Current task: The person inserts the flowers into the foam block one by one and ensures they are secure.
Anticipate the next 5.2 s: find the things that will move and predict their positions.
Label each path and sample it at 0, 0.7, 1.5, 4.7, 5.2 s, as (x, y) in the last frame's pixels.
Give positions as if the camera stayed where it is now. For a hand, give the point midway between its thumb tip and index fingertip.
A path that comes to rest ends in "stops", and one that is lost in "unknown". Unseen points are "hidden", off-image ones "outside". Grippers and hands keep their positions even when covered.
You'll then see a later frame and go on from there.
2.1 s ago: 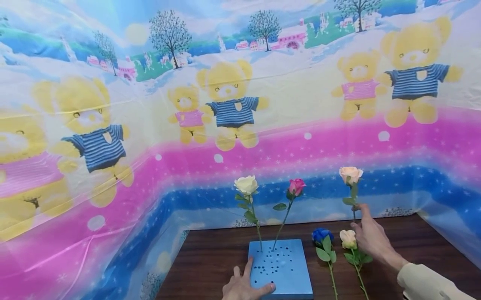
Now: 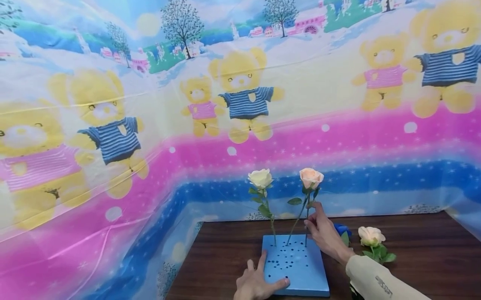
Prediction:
pale pink rose: (309, 197) (309, 198) (313, 197) (319, 200) (319, 200)

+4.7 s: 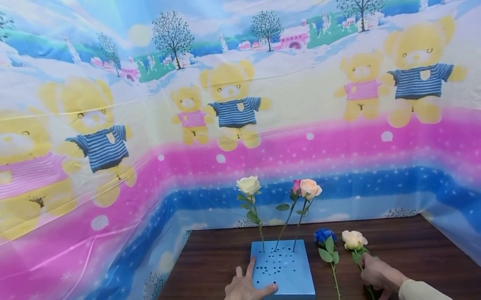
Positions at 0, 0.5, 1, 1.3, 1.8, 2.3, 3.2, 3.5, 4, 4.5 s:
peach rose: hidden hidden (364, 245) (369, 227) (378, 201) (380, 188) (359, 186) (344, 187) (318, 190) (290, 202)

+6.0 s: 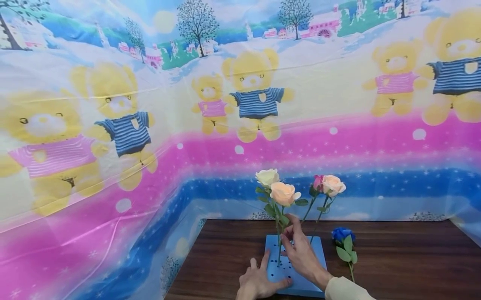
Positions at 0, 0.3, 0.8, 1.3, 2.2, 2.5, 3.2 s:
peach rose: (281, 217) (280, 218) (279, 220) (283, 220) (291, 214) stops
right hand: (276, 220) (274, 222) (274, 224) (275, 225) (287, 226) (290, 226) (307, 217)

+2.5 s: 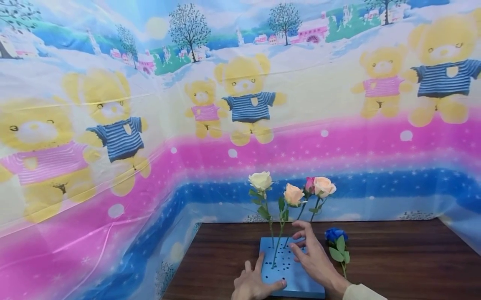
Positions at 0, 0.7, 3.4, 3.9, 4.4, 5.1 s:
blue rose: (340, 251) (340, 251) hidden hidden hidden (373, 197)
right hand: (284, 228) (301, 218) unknown

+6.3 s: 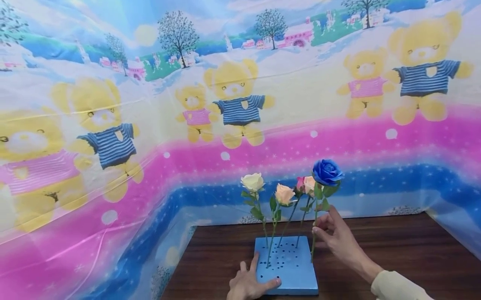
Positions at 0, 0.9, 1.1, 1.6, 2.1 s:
blue rose: (321, 198) (302, 209) (300, 210) (301, 213) (307, 214)
right hand: (306, 216) (289, 222) (288, 223) (288, 227) (292, 229)

